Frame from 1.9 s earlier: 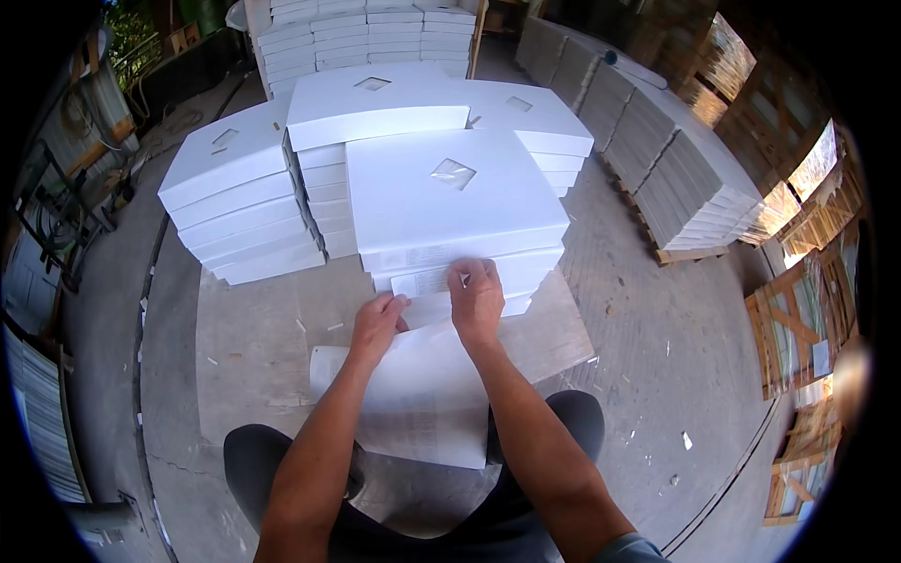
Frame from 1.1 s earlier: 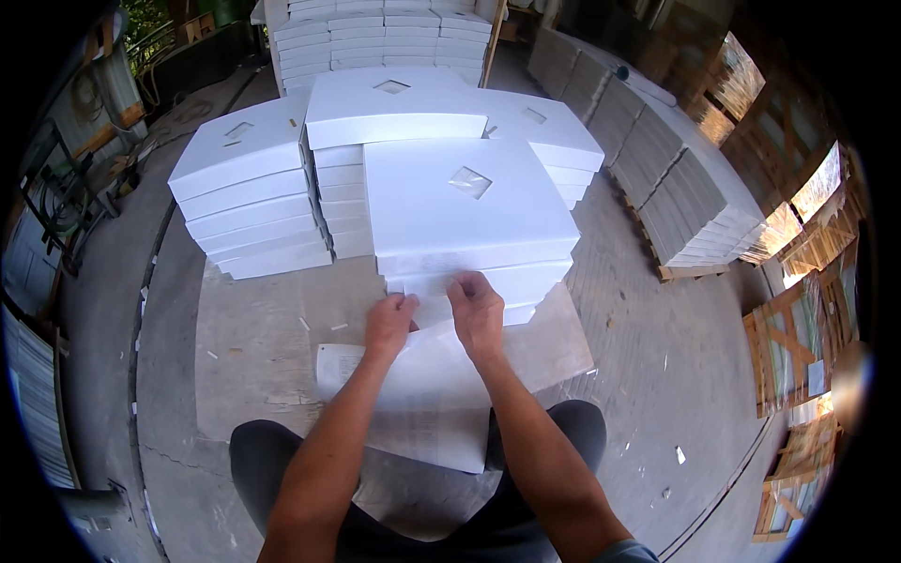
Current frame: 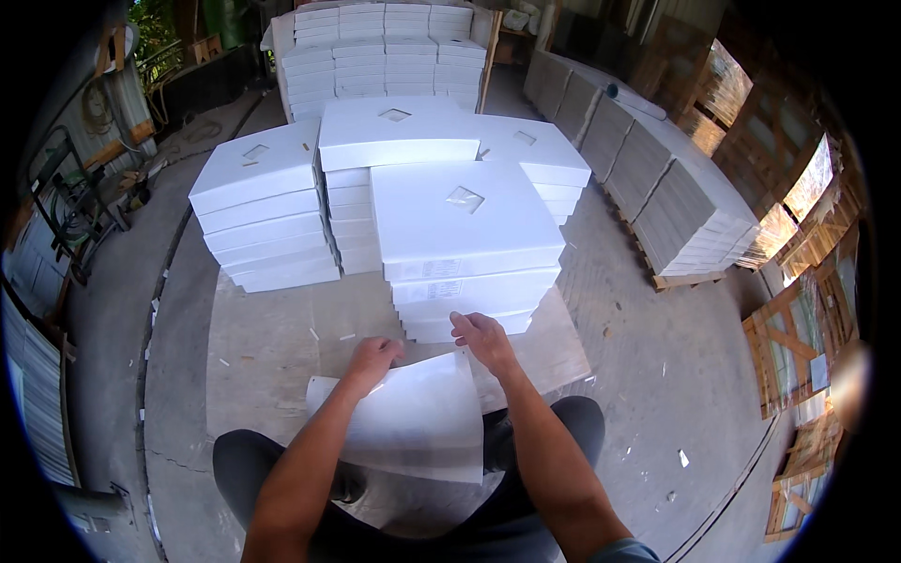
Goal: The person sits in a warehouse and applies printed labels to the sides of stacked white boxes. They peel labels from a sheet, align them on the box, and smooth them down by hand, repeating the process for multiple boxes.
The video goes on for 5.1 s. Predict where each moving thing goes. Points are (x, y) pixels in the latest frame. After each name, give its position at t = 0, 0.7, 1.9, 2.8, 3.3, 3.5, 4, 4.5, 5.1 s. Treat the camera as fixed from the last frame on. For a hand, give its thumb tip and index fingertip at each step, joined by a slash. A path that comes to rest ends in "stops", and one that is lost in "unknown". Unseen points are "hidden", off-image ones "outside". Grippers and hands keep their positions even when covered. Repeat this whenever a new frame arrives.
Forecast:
large glossy label backing sheet: (411, 419) (384, 403) (383, 406) (386, 407) (385, 405) (385, 404) (384, 414) (399, 455) (421, 440)
small printed white label: hidden hidden hidden hidden hidden (391, 402) (382, 408) (427, 363) (437, 356)
left hand: (397, 345)/(397, 357) (321, 329)/(316, 328) (377, 374)/(385, 381) (386, 366)/(388, 382) (387, 367)/(389, 381) (384, 366)/(384, 380) (366, 358)/(362, 371) (404, 392)/(396, 393) (417, 368)/(421, 373)
right hand: (452, 316)/(458, 326) (439, 387)/(438, 386) (412, 396)/(413, 367) (404, 392)/(408, 378) (405, 392)/(411, 383) (405, 392)/(410, 385) (409, 395)/(413, 391) (454, 356)/(460, 353) (462, 351)/(466, 348)

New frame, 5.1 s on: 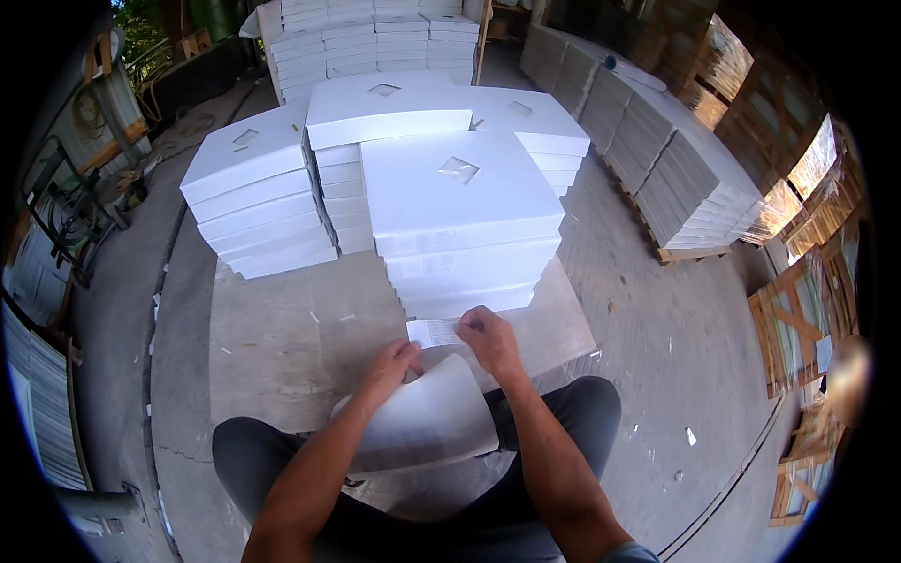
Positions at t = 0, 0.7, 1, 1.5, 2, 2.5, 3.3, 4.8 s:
large glossy label backing sheet: (422, 419) (427, 381) (428, 381) (424, 375) (423, 376) (428, 377) (407, 388) (408, 406)
small printed white label: (435, 332) (434, 285) (435, 286) (433, 283) (433, 282) (436, 289) (433, 278) (433, 278)
left hand: (416, 346)/(421, 351) (412, 301)/(418, 307) (413, 293)/(419, 299) (413, 286)/(418, 292) (413, 286)/(418, 291) (413, 284)/(418, 290) (379, 309)/(381, 320) (397, 357)/(395, 364)
right hand: (461, 326)/(466, 323) (457, 274)/(459, 274) (459, 276)/(460, 278) (457, 272)/(460, 274) (456, 275)/(460, 275) (457, 284)/(458, 287) (389, 290)/(386, 289) (453, 347)/(450, 340)

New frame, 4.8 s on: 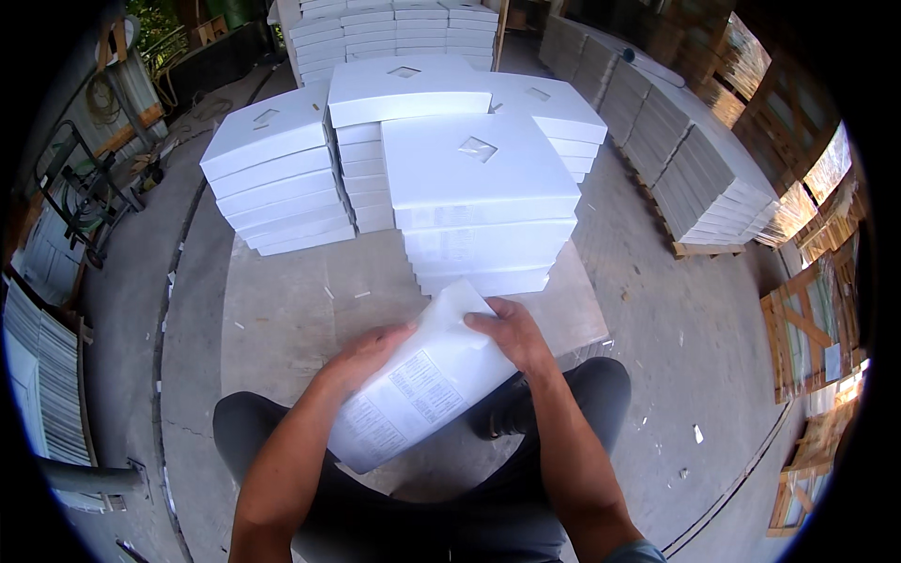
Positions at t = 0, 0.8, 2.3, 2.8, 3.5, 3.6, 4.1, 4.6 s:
large glossy label backing sheet: (420, 377) (413, 375) (407, 367) (411, 370) (410, 396) (412, 398) (432, 430) (438, 419)
small printed white label: hidden hidden hidden (411, 356) (401, 366) (400, 367) (442, 327) (460, 313)
left hand: (411, 327)/(409, 336) (405, 320)/(412, 328) (413, 317)/(417, 328) (410, 315)/(417, 325) (403, 320)/(403, 327) (402, 321)/(400, 328) (421, 358)/(411, 363) (433, 351)/(428, 345)
right hand: (467, 318)/(464, 312) (427, 354)/(429, 316) (427, 343)/(432, 328) (429, 343)/(433, 334) (426, 346)/(429, 340) (428, 343)/(432, 337) (473, 311)/(476, 312) (481, 307)/(486, 308)

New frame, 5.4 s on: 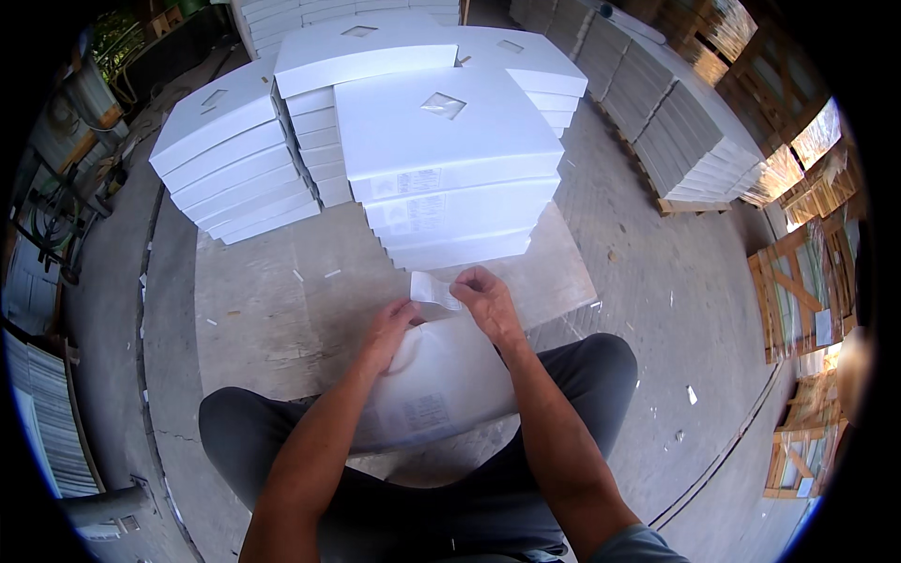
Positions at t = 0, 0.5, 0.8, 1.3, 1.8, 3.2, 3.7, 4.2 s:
large glossy label backing sheet: (434, 383) (437, 382) (438, 371) (423, 353) (423, 349) (418, 357) (399, 357) (384, 373)
small printed white label: (435, 291) (437, 279) (433, 261) (419, 242) stops
left hand: (414, 307)/(418, 304) (410, 294)/(415, 297) (407, 280)/(407, 283) (399, 259)/(399, 260) (398, 255)/(399, 256) (380, 284)/(383, 297) (332, 288)/(338, 302) (298, 283)/(305, 297)
right hand: (454, 286)/(456, 288) (463, 271)/(467, 268) (460, 253)/(463, 251) (447, 236)/(449, 234) (446, 231)/(448, 233) (452, 252)/(454, 252) (434, 304)/(444, 307) (434, 354)/(431, 345)

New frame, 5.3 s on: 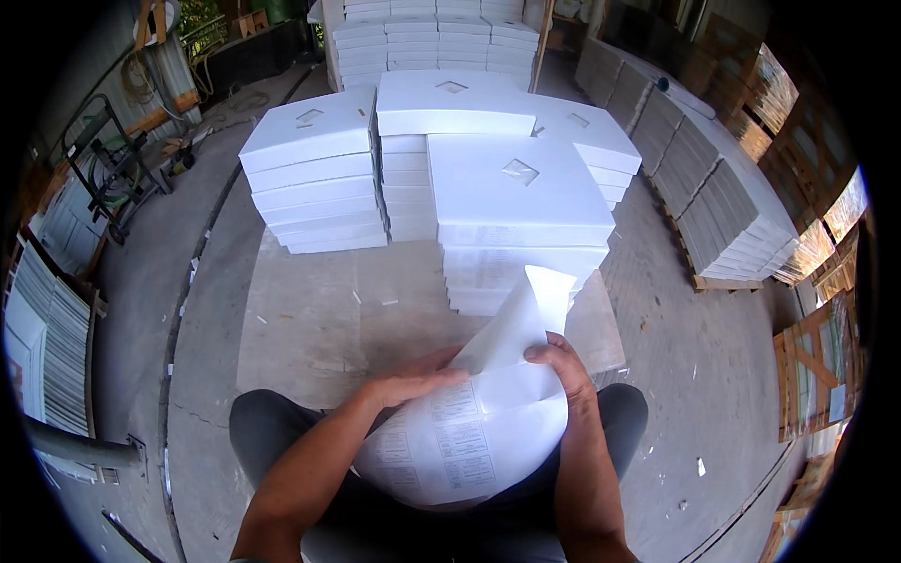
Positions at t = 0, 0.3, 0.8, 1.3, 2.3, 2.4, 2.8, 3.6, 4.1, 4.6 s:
large glossy label backing sheet: (479, 408) (474, 403) (470, 374) (474, 381) (486, 380) (486, 381) (473, 391) (451, 375) stops
left hand: (467, 376)/(465, 349) (465, 382)/(449, 337) (464, 376)/(433, 321) (470, 387)/(455, 330) (462, 350)/(470, 364) (463, 353)/(470, 366) (457, 349)/(463, 362) (440, 336)/(431, 353) (442, 338)/(438, 356) (430, 336)/(428, 354)
right hand: (529, 353)/(513, 340) (525, 350)/(514, 339) (494, 342)/(508, 323) (493, 357)/(481, 350) (482, 351)/(473, 348) (481, 351)/(473, 347) (497, 338)/(487, 339) (486, 355)/(494, 330) (466, 369)/(466, 354) (459, 370)/(465, 367)

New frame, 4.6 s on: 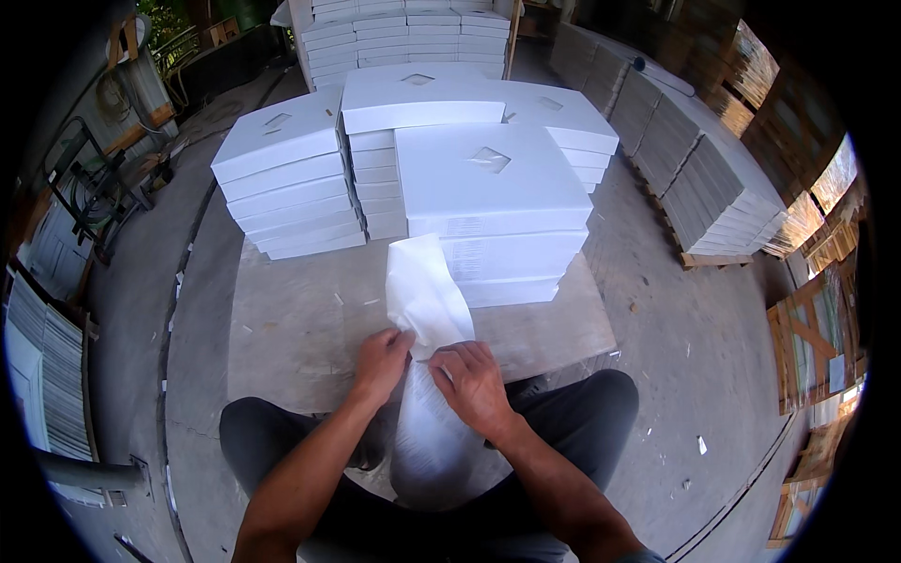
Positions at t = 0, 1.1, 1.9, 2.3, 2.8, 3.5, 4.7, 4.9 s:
large glossy label backing sheet: (429, 377) (444, 370) (455, 364) (459, 363) (454, 382) (442, 368) (395, 339) (397, 336)
small printed white label: hidden hidden (438, 356) (429, 348) (412, 365) (351, 298) (446, 332) (449, 335)
left hand: (409, 334)/(408, 352) (408, 324)/(406, 343) (438, 347)/(430, 361) (427, 354)/(430, 360) (394, 365)/(409, 366) (343, 309)/(350, 316) (438, 365)/(433, 366) (441, 375)/(440, 371)
right hand: (438, 367)/(443, 363) (465, 335)/(468, 334) (460, 340)/(458, 340) (476, 330)/(473, 326) (487, 338)/(482, 322) (464, 346)/(464, 340) (452, 345)/(452, 352) (454, 347)/(454, 356)

